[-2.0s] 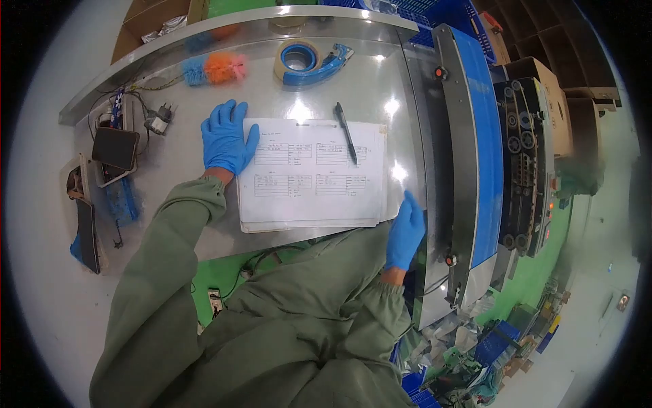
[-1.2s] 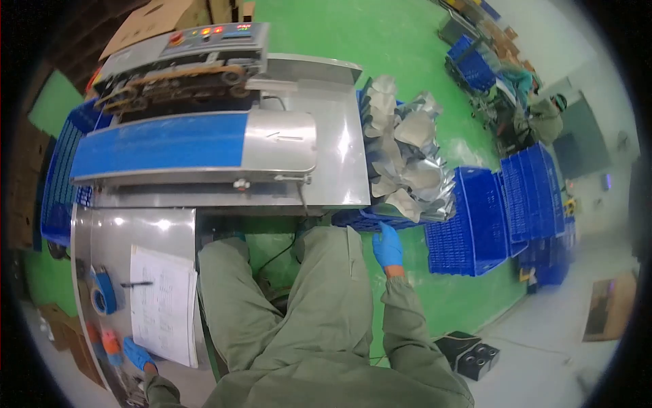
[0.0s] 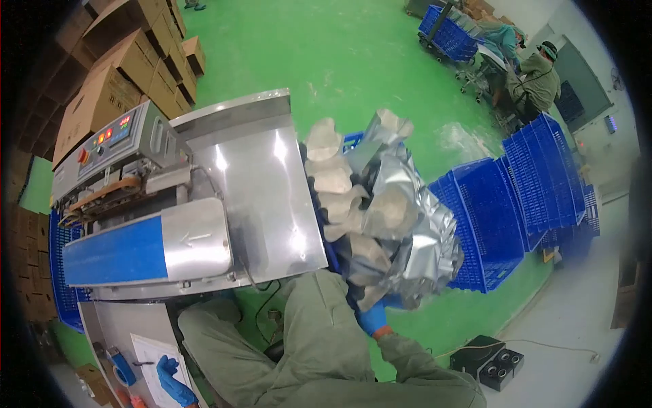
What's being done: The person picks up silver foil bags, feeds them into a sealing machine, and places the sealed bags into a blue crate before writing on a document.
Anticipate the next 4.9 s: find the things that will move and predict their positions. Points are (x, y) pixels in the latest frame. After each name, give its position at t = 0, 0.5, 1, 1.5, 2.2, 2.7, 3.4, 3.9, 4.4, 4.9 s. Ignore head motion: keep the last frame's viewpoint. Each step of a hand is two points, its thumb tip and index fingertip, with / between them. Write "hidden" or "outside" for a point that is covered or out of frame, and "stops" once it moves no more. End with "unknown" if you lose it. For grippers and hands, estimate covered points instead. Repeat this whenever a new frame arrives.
silver foil bag: (426, 260) (411, 279) (392, 241) (384, 177) (325, 253) (230, 253) (198, 233) (156, 240) (102, 274) (80, 275)
left hand: (161, 368)/(164, 357) (187, 333)/(188, 327) (186, 349)/(183, 341) (212, 316)/(205, 293) (302, 281)/(287, 262) (132, 252)/(154, 249) (141, 206)/(153, 207) (108, 220)/(117, 220) (111, 310)/(114, 301) (86, 299)/(92, 286)
right hand: (353, 301)/(359, 295) (393, 294)/(397, 296) (417, 224)/(418, 227) (470, 160)/(467, 149) (357, 238)/(352, 237) (315, 234)/(308, 222) (205, 178)/(206, 196) (168, 203)/(173, 216) (307, 292)/(312, 292) (300, 292)/(308, 291)

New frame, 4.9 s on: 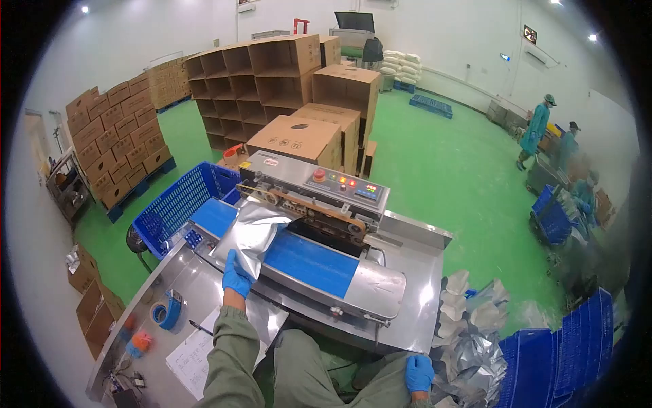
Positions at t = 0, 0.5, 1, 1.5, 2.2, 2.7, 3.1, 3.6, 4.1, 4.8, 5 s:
silver foil bag: (250, 235) (222, 216) (205, 217) (281, 304) (327, 390) (332, 393) stops
left hand: (230, 251)/(240, 249) (204, 233)/(212, 233) (194, 236)/(201, 232) (250, 344)/(263, 334) (281, 369)/(285, 361) (275, 361)/(285, 366) (273, 364)/(286, 366) stops
right hand: (411, 358)/(414, 362) (412, 358)/(414, 362) (412, 358)/(414, 362) (368, 367)/(370, 355) (340, 397)/(341, 385) (372, 366)/(362, 372) stops

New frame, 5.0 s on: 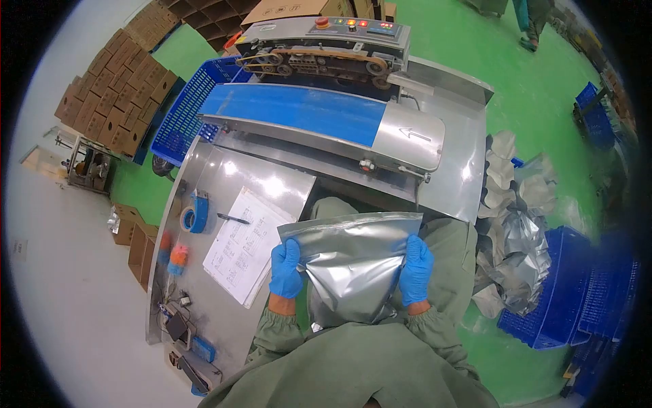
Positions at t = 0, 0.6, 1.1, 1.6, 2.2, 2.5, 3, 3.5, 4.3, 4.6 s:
silver foil bag: (351, 268) (351, 267) (350, 261) (335, 238) (281, 100) (249, 60) (249, 60) (249, 60) hidden hidden
left hand: (291, 241)/(309, 233) (292, 238)/(312, 232) (288, 233)/(305, 231) (326, 268)/(323, 248) (285, 127)/(282, 130) (310, 94)/(294, 86) (353, 30)/(345, 26) (355, 30)/(351, 27) stops
right hand: (411, 238)/(401, 241) (411, 236)/(401, 244) (401, 241)/(396, 238) (353, 258)/(363, 231) (406, 209)/(408, 195) (406, 256)/(410, 247) (404, 248)/(406, 245) stops

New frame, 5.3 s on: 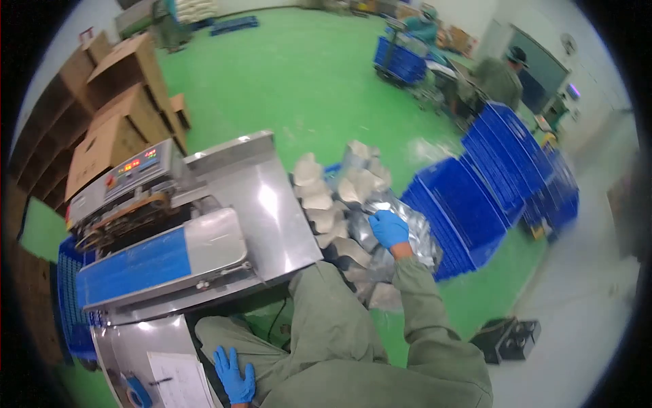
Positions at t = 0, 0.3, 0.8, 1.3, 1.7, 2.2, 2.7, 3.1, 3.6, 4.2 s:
silver foil bag: (375, 240) (369, 233) (322, 143) (296, 230) (307, 246) (214, 236) (203, 244) (169, 255) (111, 288) (111, 288)
left hand: (251, 370)/(232, 351) (239, 377)/(224, 365) (236, 324)/(233, 313) (276, 245)/(272, 232) (281, 259)/(275, 256) (169, 212)/(179, 213) (167, 218)/(173, 223) (133, 240)/(130, 242) (181, 320)/(154, 310) (217, 339)/(197, 325)
right hand: (373, 215)/(378, 215) (349, 201)/(356, 203) (342, 114)/(346, 114) (328, 197)/(328, 200) (335, 226)/(332, 227) (253, 193)/(251, 201) (226, 198)/(225, 207) (306, 222)/(304, 223) (410, 275)/(419, 276) (420, 215)/(423, 209)

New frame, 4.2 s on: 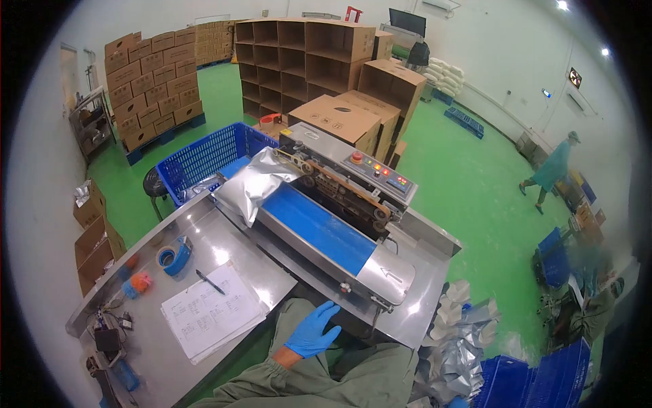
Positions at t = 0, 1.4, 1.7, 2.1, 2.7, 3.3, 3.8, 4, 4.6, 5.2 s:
silver foil bag: hidden (446, 345) (458, 334) (418, 276) (375, 268) (308, 227) (273, 190) (273, 190) (273, 190) hidden
silver foil bag: hidden hidden hidden hidden hidden hidden (473, 384) (472, 379) (486, 305) (468, 315)
left hand: (339, 329)/(337, 307) (449, 334)/(449, 328) (437, 322)/(441, 318) (404, 226)/(405, 235) (367, 219)/(366, 224) (292, 227)/(288, 215) (302, 299)/(302, 284) (315, 303)/(320, 289) (430, 313)/(434, 293) (443, 314)/(444, 306)
right hand: (493, 375)/(496, 374) (455, 349)/(460, 343) (470, 348)/(472, 346) (458, 281)/(458, 287) (417, 262)/(416, 266) (457, 388)/(471, 388) (456, 379)/(456, 389) (456, 374)/(456, 379) (511, 315)/(514, 310) (460, 333)/(463, 329)

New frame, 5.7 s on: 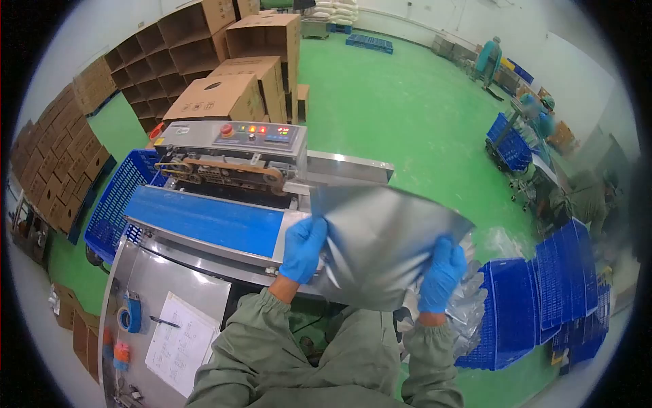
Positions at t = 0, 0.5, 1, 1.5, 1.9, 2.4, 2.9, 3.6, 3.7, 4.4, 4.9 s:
silver foil bag: (382, 245) (304, 237) (268, 230) (191, 213) (134, 219) (134, 219) (134, 219) hidden hidden hidden hidden
silver foil bag: hidden hidden hidden (453, 333) (458, 325) (461, 306) (399, 263) (390, 256) (360, 239) (298, 237) (233, 229)
left hand: (323, 223)/(332, 224) (279, 203)/(283, 210) (240, 190)/(242, 198) (197, 242)/(180, 225) (228, 273)/(215, 253) (342, 292)/(347, 270) (377, 260)/(371, 256) (328, 230)/(336, 226) (304, 206)/(315, 206) (262, 195)/(265, 201) (207, 209)/(200, 200)
right hand: (439, 242)/(433, 239) (360, 208)/(353, 223) (342, 213)/(335, 219) (450, 351)/(459, 351) (457, 340)/(455, 343) (508, 276)/(504, 280) (441, 251)/(437, 250) (450, 252)/(449, 250) (425, 232)/(422, 236) (341, 205)/(339, 213) (432, 291)/(434, 292)

